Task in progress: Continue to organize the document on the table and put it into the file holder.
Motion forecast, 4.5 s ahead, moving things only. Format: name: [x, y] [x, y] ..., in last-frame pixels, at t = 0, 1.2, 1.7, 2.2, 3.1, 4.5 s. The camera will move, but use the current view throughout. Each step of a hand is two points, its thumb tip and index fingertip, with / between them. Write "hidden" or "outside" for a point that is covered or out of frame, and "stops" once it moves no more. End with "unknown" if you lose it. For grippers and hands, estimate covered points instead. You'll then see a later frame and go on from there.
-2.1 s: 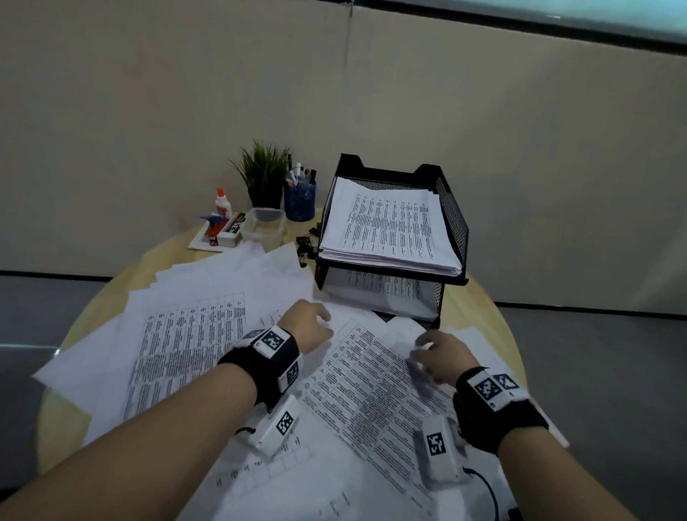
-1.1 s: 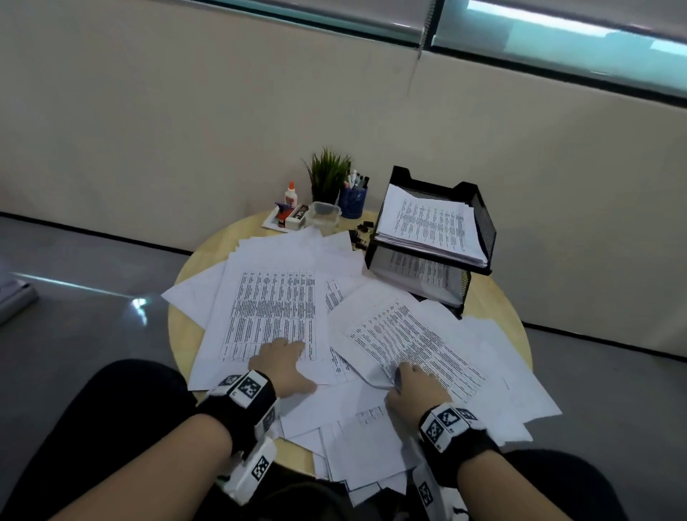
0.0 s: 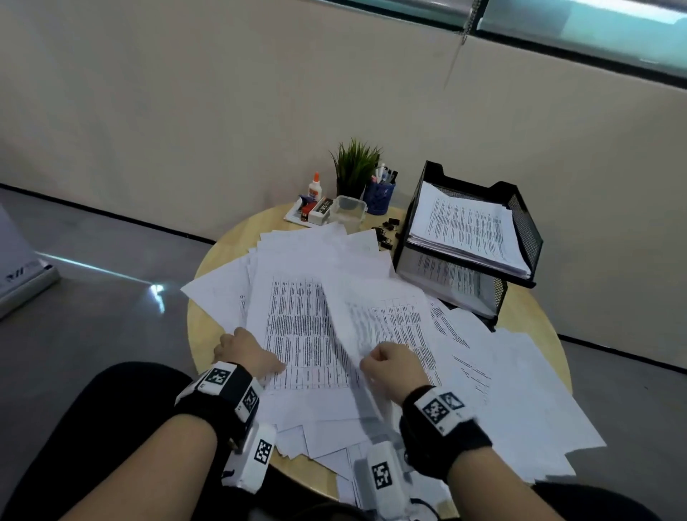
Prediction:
stack of printed papers: [389, 335] [358, 388] [379, 378] [374, 380] [341, 368] [363, 364]
left hand: [282, 365]/[241, 342] [309, 343]/[287, 355] [287, 333]/[287, 330] [294, 361]/[291, 345] [291, 347]/[286, 350] [322, 360]/[317, 349]
right hand: [366, 362]/[369, 367] [406, 387]/[416, 364] [427, 360]/[448, 362] [413, 353]/[429, 339] [430, 385]/[440, 359] [416, 382]/[425, 363]

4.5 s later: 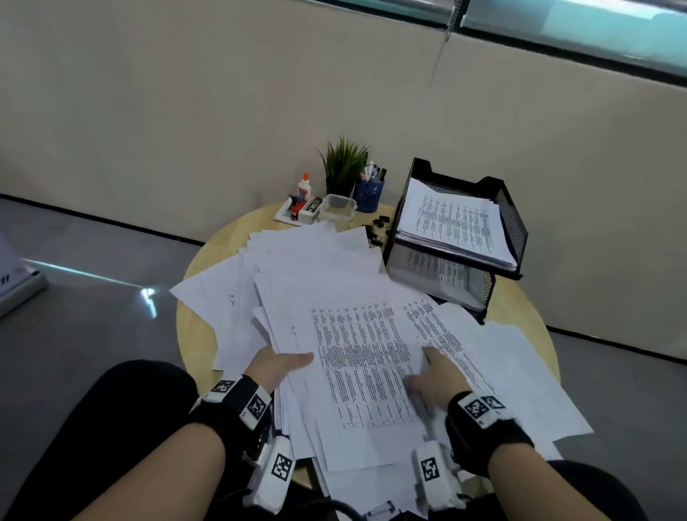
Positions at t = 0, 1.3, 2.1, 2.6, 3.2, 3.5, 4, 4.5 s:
stack of printed papers: [354, 360] [416, 239] [430, 220] [412, 239] [418, 251] [424, 254] [417, 254] [416, 251]
left hand: [312, 357]/[307, 347] [360, 257]/[347, 242] [379, 224]/[357, 207] [381, 204]/[361, 191] [380, 210]/[358, 195] [382, 202]/[353, 194] [382, 169]/[366, 164] [374, 162]/[363, 167]
right hand: [406, 375]/[416, 357] [451, 276]/[450, 256] [462, 249]/[473, 229] [459, 233]/[459, 223] [468, 224]/[481, 212] [550, 142]/[536, 166] [505, 165]/[510, 170] [454, 248]/[453, 244]

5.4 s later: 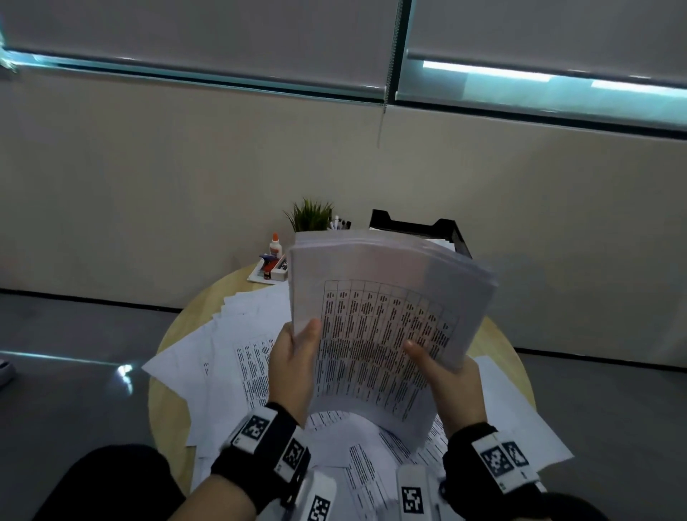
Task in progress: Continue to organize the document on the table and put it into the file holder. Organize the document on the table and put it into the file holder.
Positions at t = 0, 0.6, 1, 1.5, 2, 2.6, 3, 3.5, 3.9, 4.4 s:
stack of printed papers: [380, 335] [388, 346] [400, 347] [384, 342] [386, 334] [361, 388] [370, 398] [394, 343] [408, 323] [411, 319]
left hand: [318, 315]/[311, 305] [315, 254]/[316, 260] [315, 228]/[314, 245] [343, 341]/[332, 322] [334, 371]/[329, 362] [308, 417]/[309, 394] [300, 451]/[318, 412] [338, 371]/[346, 346] [368, 329]/[369, 315] [372, 314]/[375, 315]
right hand: [405, 343]/[411, 331] [414, 336]/[422, 323] [422, 335]/[424, 318] [411, 343]/[416, 326] [399, 367]/[408, 354] [386, 408]/[391, 411] [386, 411]/[417, 416] [431, 388]/[434, 372] [452, 358]/[445, 339] [448, 334]/[449, 333]

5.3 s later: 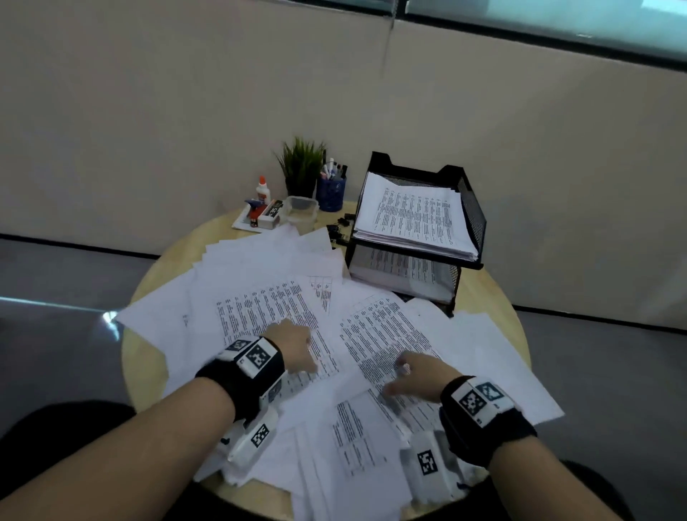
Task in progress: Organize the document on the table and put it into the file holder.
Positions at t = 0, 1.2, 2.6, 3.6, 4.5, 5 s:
stack of printed papers: [268, 317] [274, 343] [167, 263] [195, 274] [280, 311] [327, 334]
left hand: [316, 365]/[307, 341] [229, 360]/[209, 360] [132, 320]/[123, 303] [153, 315]/[145, 302] [226, 348]/[222, 332] [230, 377]/[225, 374]
right hand: [382, 388]/[394, 368] [357, 388]/[359, 377] [431, 375]/[451, 358] [380, 420]/[421, 390] [477, 265]/[469, 252] [392, 349]/[393, 343]

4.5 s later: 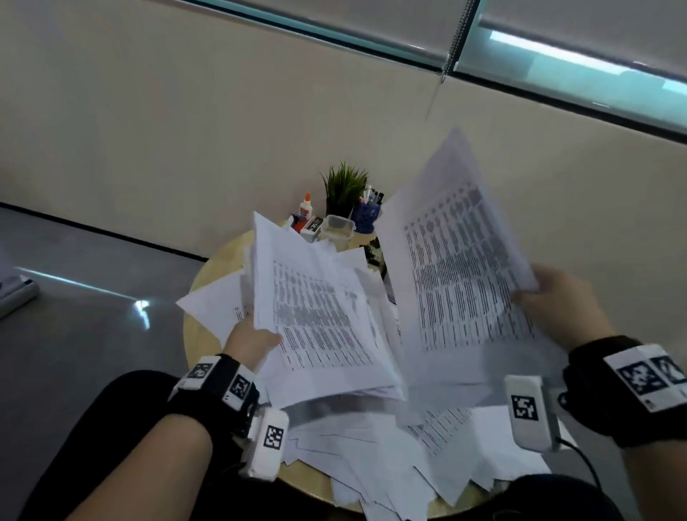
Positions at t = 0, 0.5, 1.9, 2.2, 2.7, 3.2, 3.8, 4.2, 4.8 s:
stack of printed papers: [320, 317] [361, 342] [348, 358] [377, 338] [439, 265] [451, 280] [443, 281] [452, 294] [461, 291]
left hand: [279, 341]/[274, 327] [276, 369]/[271, 366] [301, 356]/[289, 342] [316, 338]/[309, 332] [381, 274]/[363, 253] [407, 259]/[381, 242] [406, 206]/[370, 207] [425, 198]/[405, 206] [418, 184]/[407, 190]
right hand: [518, 294]/[510, 282] [428, 361]/[429, 356] [391, 374]/[388, 365] [411, 359]/[416, 353] [458, 314]/[470, 300] [488, 308]/[479, 282] [477, 274]/[488, 259] [493, 266]/[508, 258] [549, 232]/[528, 258]

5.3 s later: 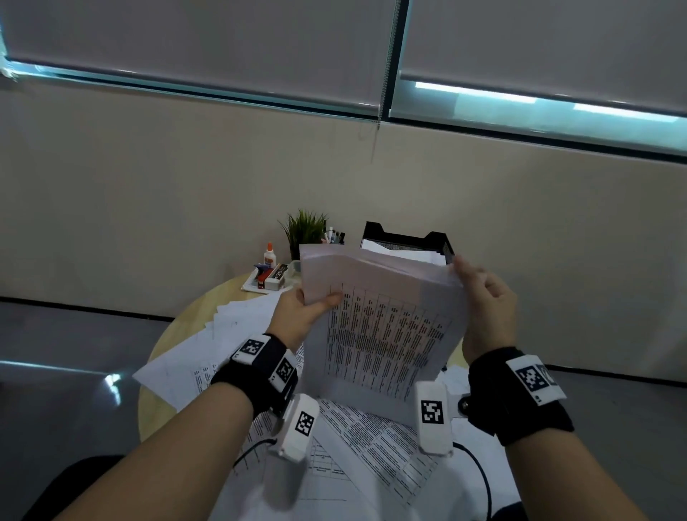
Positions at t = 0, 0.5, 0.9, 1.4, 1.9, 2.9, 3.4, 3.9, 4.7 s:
stack of printed papers: [383, 331] [382, 326] [370, 331] [369, 355] [361, 360] [371, 335] [358, 335] [349, 408] [390, 359]
left hand: [340, 294]/[334, 283] [344, 324]/[334, 320] [320, 332]/[309, 317] [325, 372]/[316, 361] [320, 378]/[319, 356] [314, 370]/[309, 363] [314, 379]/[305, 376] [306, 419]/[302, 412] [326, 396]/[339, 372]
right hand: [449, 261]/[450, 275] [401, 341]/[409, 326] [394, 353]/[400, 338] [432, 331]/[475, 288] [434, 298]/[416, 275] [385, 373]/[391, 351] [373, 386]/[379, 390] [376, 448]/[382, 445] [421, 391]/[420, 381]

